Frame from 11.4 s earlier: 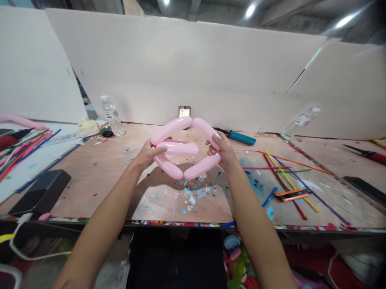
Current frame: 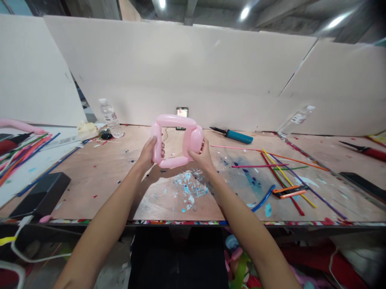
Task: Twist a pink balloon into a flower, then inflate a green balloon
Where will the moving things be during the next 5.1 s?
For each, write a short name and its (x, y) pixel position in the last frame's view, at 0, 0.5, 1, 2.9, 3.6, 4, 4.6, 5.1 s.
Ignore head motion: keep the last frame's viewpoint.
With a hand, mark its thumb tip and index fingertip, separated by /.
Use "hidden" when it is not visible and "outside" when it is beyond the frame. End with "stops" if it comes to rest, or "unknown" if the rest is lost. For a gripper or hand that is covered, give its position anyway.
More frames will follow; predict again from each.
pink twisting balloon: (177, 141) (179, 143) (160, 140) (206, 145) (187, 142) (193, 140) (192, 137) (174, 137)
left hand: (157, 136)/(161, 139) (166, 145)/(162, 136) (172, 163)/(177, 147) unknown
right hand: (189, 151)/(199, 136) (185, 152)/(202, 133) (172, 152)/(181, 125) (217, 134)/(212, 131) (192, 138)/(194, 129) (189, 138)/(200, 130) (190, 137)/(203, 131) (170, 166)/(182, 139)

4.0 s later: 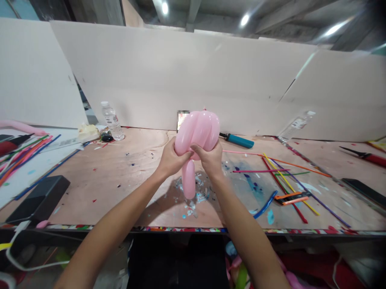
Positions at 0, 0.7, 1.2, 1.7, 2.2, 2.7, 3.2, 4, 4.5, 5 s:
pink twisting balloon: (194, 144) (194, 142) (176, 142) (177, 152) (180, 147) (174, 149) (170, 155) (171, 157) (180, 155) (183, 154)
left hand: (193, 152)/(188, 142) (191, 146)/(185, 143) (184, 145)/(174, 135) (166, 144)/(178, 150) (177, 149)/(173, 133) (177, 154)/(171, 153) (144, 143)/(167, 134) (171, 149)/(174, 143) (184, 156)/(187, 141) (188, 154)/(191, 138)
right hand: (191, 143)/(202, 135) (192, 142)/(205, 136) (171, 171)/(184, 144) (190, 159)/(177, 166) (181, 163)/(182, 148) (187, 155)/(175, 159) (184, 162)/(172, 170) (181, 153)/(185, 146) (188, 145)/(190, 138) (188, 142)/(189, 136)

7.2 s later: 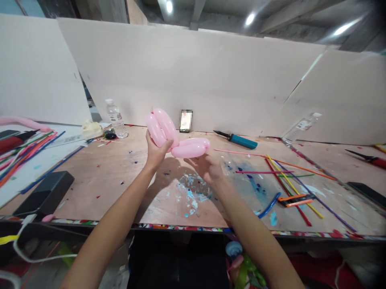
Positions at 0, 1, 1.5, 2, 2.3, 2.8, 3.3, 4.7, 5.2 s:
pink twisting balloon: (173, 141) (178, 158) (195, 144) (196, 141) (200, 141) (199, 143) (205, 139) (172, 141) (174, 141)
left hand: (174, 141)/(157, 128) (166, 135)/(171, 139) (159, 140)/(161, 129) (181, 147)/(175, 137) (170, 143)/(173, 137) (168, 148)/(172, 140) (182, 154)/(179, 143) (180, 155)/(183, 148) unknown
right hand: (199, 152)/(193, 145) (184, 171)/(182, 165) (211, 149)/(210, 140) (201, 153)/(209, 139) (219, 143)/(220, 137) (221, 142)/(219, 135) (196, 152)/(195, 146) (181, 169)/(190, 146) (178, 174)/(184, 151)

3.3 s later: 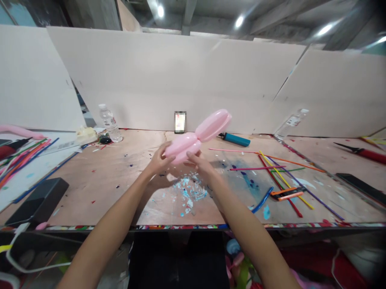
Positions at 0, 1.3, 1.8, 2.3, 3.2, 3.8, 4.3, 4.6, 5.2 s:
pink twisting balloon: (197, 139) (165, 142) (168, 143) (183, 144) (180, 139) (185, 145) (182, 143) (182, 147) (182, 148)
right hand: (189, 152)/(189, 146) (175, 169)/(184, 146) (173, 174)/(178, 152) (183, 166)/(177, 166) (178, 168)/(179, 160) (181, 160)/(182, 159) (183, 160)/(185, 161) (181, 160)/(180, 163) (182, 163)/(186, 167)

